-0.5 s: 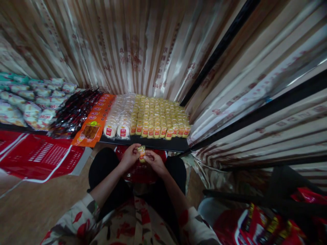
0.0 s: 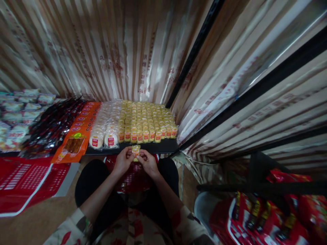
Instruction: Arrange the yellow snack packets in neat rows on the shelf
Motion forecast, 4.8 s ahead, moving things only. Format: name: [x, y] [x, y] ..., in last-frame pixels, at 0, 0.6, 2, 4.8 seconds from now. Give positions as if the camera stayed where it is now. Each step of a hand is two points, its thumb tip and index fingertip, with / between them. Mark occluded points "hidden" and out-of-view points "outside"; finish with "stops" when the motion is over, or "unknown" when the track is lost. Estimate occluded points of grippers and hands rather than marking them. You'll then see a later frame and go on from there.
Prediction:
yellow snack packet: [136, 152] [171, 139] [175, 134] [175, 136]
left hand: [135, 154]/[134, 149] [170, 139]/[171, 136] [176, 139]/[179, 139] [132, 171]/[134, 168]
right hand: [137, 156]/[137, 152] [169, 153]/[173, 144] [169, 147]/[170, 139] [139, 166]/[138, 163]

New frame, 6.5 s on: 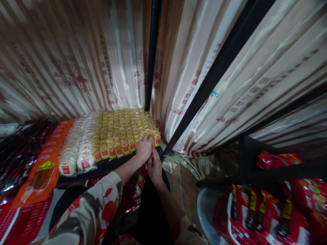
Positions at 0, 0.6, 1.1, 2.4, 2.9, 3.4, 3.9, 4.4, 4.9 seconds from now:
yellow snack packet: hidden hidden hidden hidden hidden hidden [119, 178] [122, 177] [132, 174]

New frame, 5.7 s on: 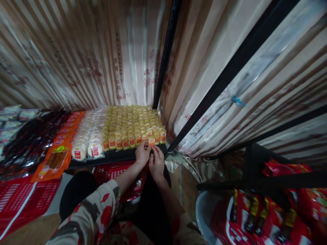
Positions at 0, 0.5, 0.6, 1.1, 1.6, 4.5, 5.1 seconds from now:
left hand: [149, 147]/[149, 143] [148, 146]/[148, 142] [148, 145]/[149, 144] [145, 146]/[149, 143] [142, 149]/[147, 143] [129, 170]/[130, 170] [118, 173]/[118, 170]
right hand: [153, 155]/[151, 147] [152, 152]/[152, 143] [153, 152]/[151, 143] [151, 152]/[149, 142] [150, 150]/[149, 140] [131, 167]/[129, 166] [115, 173]/[119, 167]

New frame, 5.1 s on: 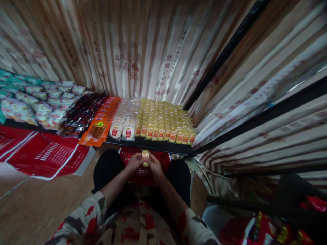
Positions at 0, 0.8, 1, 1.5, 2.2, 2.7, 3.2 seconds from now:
yellow snack packet: [146, 158] [141, 145] [143, 145] [140, 135] [143, 134] stops
left hand: [147, 159]/[145, 156] [139, 147]/[138, 142] [141, 146]/[140, 142] [138, 136]/[138, 132] [142, 135]/[141, 131] [142, 137]/[142, 137] [143, 138]/[144, 136]
right hand: [145, 158]/[146, 154] [145, 154]/[143, 146] [146, 155]/[144, 146] [142, 148]/[141, 137] [145, 146]/[144, 136] [146, 146]/[145, 136] [148, 151]/[145, 145]

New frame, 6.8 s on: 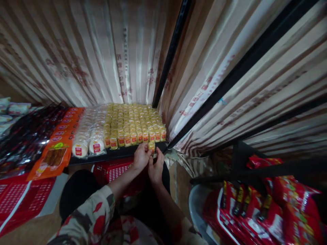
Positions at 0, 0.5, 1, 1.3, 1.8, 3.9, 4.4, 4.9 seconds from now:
yellow snack packet: [152, 146] [163, 139] stops
left hand: [149, 151]/[149, 146] [163, 142]/[162, 137] [163, 140]/[163, 135] [162, 141]/[164, 141] [161, 143]/[164, 142] unknown

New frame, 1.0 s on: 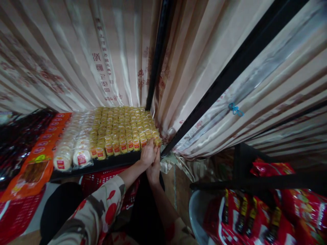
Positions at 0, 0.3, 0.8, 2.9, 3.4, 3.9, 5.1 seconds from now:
yellow snack packet: hidden hidden hidden hidden hidden [114, 182] [148, 149]
left hand: [155, 147]/[155, 141] [154, 148]/[156, 147] [152, 150]/[156, 149] unknown

